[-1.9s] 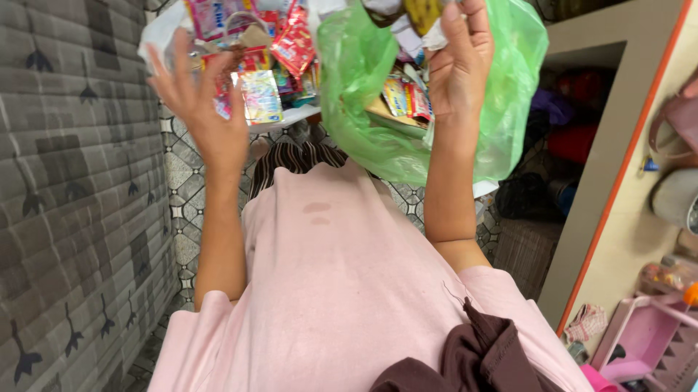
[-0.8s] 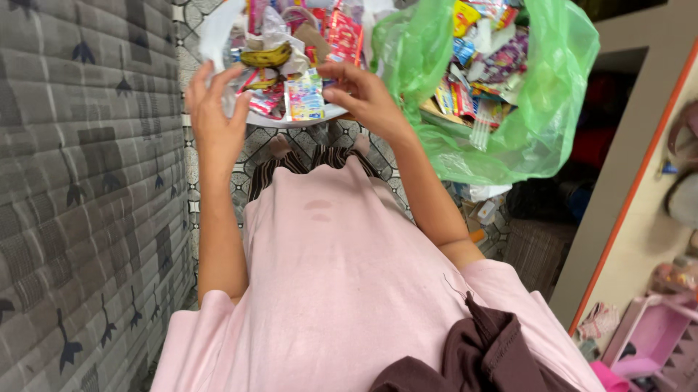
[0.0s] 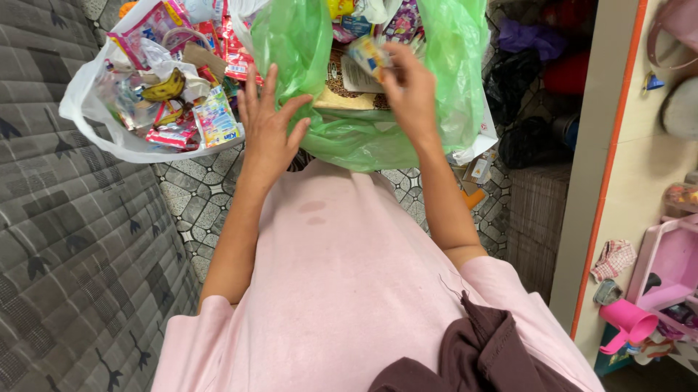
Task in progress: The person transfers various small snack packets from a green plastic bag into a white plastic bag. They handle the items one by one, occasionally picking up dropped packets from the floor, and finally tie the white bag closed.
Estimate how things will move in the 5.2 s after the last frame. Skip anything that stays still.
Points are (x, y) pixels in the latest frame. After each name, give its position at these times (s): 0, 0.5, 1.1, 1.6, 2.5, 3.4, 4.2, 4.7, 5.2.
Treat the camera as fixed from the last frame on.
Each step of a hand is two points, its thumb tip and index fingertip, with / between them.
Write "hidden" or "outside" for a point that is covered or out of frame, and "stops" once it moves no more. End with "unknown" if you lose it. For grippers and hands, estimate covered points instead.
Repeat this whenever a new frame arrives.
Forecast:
white plastic bag: (164, 85) (164, 85) (164, 85) (181, 90) (163, 93) stops
red-edged pink and blue sachets: (371, 57) (373, 86) (320, 47) (178, 107) (146, 108) stops
yellow snack packet: (340, 8) (340, 8) (340, 8) (340, 8) (340, 8) (379, 8) (187, 97) stops
brown batik-patterned paper: (347, 93) (347, 93) (347, 93) (347, 93) (347, 93) (347, 93) (347, 93) (377, 60) (393, 40)
left hand: (308, 124)/(309, 99) (310, 122)/(304, 101) (131, 139)/(61, 118) (116, 133)/(44, 116) (241, 112)/(232, 89) (307, 118)/(297, 84) (309, 128)/(294, 89) (277, 124)/(274, 88) (296, 54)/(261, 29)
right hand: (384, 68)/(386, 41) (400, 105)/(383, 81) (364, 33)/(360, 32) (190, 82)/(188, 80) (342, 64)/(341, 20) (390, 9)/(396, 5) (324, 123)/(322, 86) (404, 52)/(402, 43) (430, 39)/(439, 19)

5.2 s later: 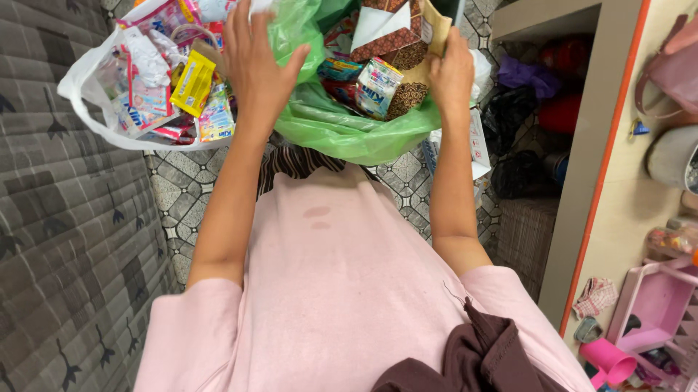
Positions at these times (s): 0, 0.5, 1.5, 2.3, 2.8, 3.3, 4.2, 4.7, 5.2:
green plastic bag: (360, 78) (354, 60) (351, 34) (371, 9) (356, 56) (375, 49) (358, 65) stops
brown batik-patterned paper: (398, 52) (389, 44) (444, 3) (454, 6) (490, 10) (218, 72) (191, 92) stops
bunch of colourful and red sachets: hidden hidden hidden hidden (350, 67) (350, 67) (350, 67) (387, 48) (361, 20)
left hand: (302, 52)/(269, 23) outside outside (353, 70)/(338, 5) (332, 145)/(336, 122) (316, 160)/(330, 139) (307, 128)/(274, 84) (324, 140)/(267, 76) (323, 134)/(271, 78)
right hand: (434, 56)/(444, 37) (418, 75)/(427, 64) (460, 24)/(471, 13) (474, 37)/(483, 35) outside (274, 16)/outside (339, 90)/(349, 48) (404, 67)/(407, 60) (382, 31)/(384, 11)

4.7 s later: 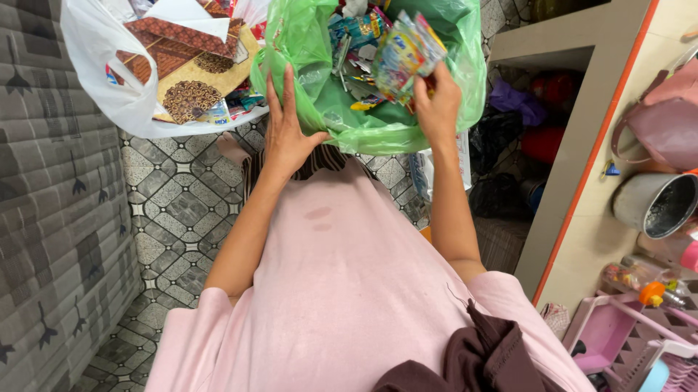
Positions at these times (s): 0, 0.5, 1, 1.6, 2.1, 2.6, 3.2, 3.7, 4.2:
green plastic bag: (373, 71) (375, 71) (385, 51) (383, 52) (386, 56) (390, 71) (396, 74) stops
white plastic bag: (169, 65) (169, 65) (169, 65) (169, 65) (169, 65) (169, 65) (169, 65) (225, 76) (204, 60)
bunch of colourful and red sachets: (407, 57) (398, 25) (233, 26) (237, 16) (230, 58) (247, 64) stops
teal sachet with white tissue: (358, 27) (358, 27) (358, 27) (358, 27) (358, 27) (369, 31) (379, 35) (403, 24) (189, 90)
left hand: (329, 139)/(283, 65) (329, 134)/(286, 68) (324, 137)/(297, 77) (318, 141)/(297, 81) (317, 143)/(300, 85) (322, 145)/(303, 87) (278, 106)/(250, 70) (190, 105)/(176, 95) (142, 104)/(121, 75)
right hand: (420, 78)/(424, 71) (416, 39)/(422, 19) (246, 14)/(263, 10) (239, 17)/(253, 6) (257, 45)/(242, 28) (316, 36)/(313, 25) (393, 37)/(397, 26) (424, 41)/(437, 36) (219, 78)/(211, 45)

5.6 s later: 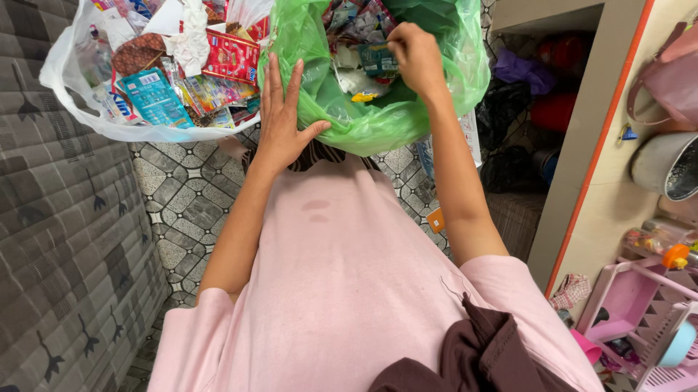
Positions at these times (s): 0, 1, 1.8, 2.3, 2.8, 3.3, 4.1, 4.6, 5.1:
dark teal sachet: (378, 59) (180, 13) (167, 111) (167, 111) (167, 111) (167, 111) hidden hidden hidden
red-edged pink sachet: hidden hidden hidden (346, 21) (372, 16) (145, 42) (153, 91) stops
left hand: (332, 128)/(298, 61) (136, 107)/(103, 79) (278, 115)/(260, 67) (331, 135)/(313, 73) (320, 129)/(299, 70) (150, 121)/(117, 93) (279, 125)/(260, 78) (317, 136)/(305, 86) (189, 112)/(169, 86)
right hand: (392, 44)/(393, 39) outside (359, 22)/(362, 5) (361, 32)/(351, 18) (387, 28)/(393, 17) (188, 59)/(174, 55) (346, 28)/(349, 7) (355, 21)/(353, 22) outside

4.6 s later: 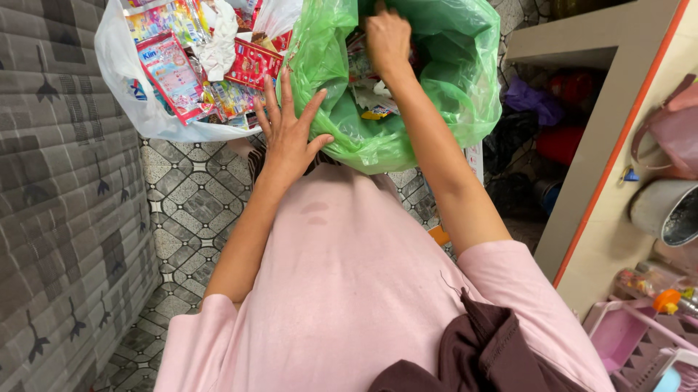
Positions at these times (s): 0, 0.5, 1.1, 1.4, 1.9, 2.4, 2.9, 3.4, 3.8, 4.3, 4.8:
red-edged pink and white sachets: hidden (419, 3) (226, 37) (186, 47) (174, 42) stops
pink Klin sachet strip bunch: hidden hidden hidden hidden hidden hidden (418, 38) (280, 39) (194, 79) (204, 107) (204, 107)
left hand: (331, 142)/(324, 91) (205, 109)/(188, 81) (189, 120)/(144, 80) (187, 123)/(146, 78) (251, 123)/(224, 74) (336, 149)/(333, 108) (274, 117)/(260, 82) (184, 113)/(163, 90) (153, 113)/(133, 85) (152, 114)/(113, 80) (322, 135)/(310, 85)
right hand: (376, 29)/(374, 30) outside (249, 40)/(241, 13) (224, 73)/(225, 24) (374, 54)/(377, 30) (367, 68)/(361, 56) (441, 19)/(447, 10) (305, 22)/outside (227, 30)/(231, 23) (216, 130)/(192, 99) (397, 69)/(399, 48)

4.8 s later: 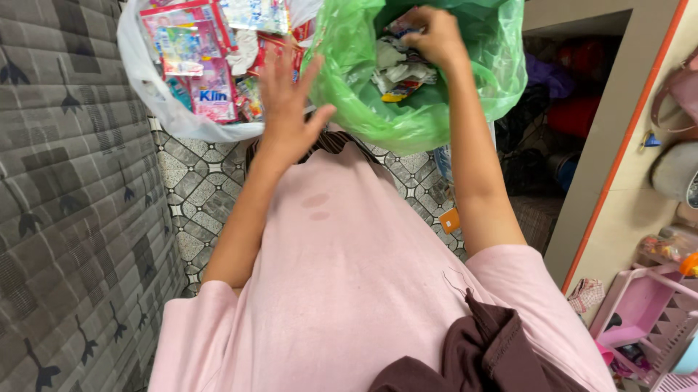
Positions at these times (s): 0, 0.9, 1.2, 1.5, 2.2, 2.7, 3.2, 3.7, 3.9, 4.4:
crumpled tissue with red-yellow wrapper: hidden (426, 21) (369, 9) (243, 36) (224, 44) stops
crumpled white paper and wrappers: hidden hidden hidden hidden hidden hidden (388, 76) (432, 14) outside (215, 33)
left hand: (332, 110)/(319, 55) (324, 108)/(318, 66) (198, 101)/(120, 59) (174, 99)/(97, 66) (174, 103)/(95, 69) (371, 126)/(361, 62) (369, 127)/(356, 67) (362, 122)/(348, 69) (250, 100)/(216, 59) (161, 100)/(90, 68)
right hand: (403, 40)/(405, 17) (430, 21)/(432, 8) (379, 3)/outside (257, 24)/(252, 10) (386, 15)/(384, 6) (348, 58)/(353, 36) (382, 73)/(380, 56) (422, 26)/(427, 9) (435, 5)/outside (231, 60)/(215, 25)

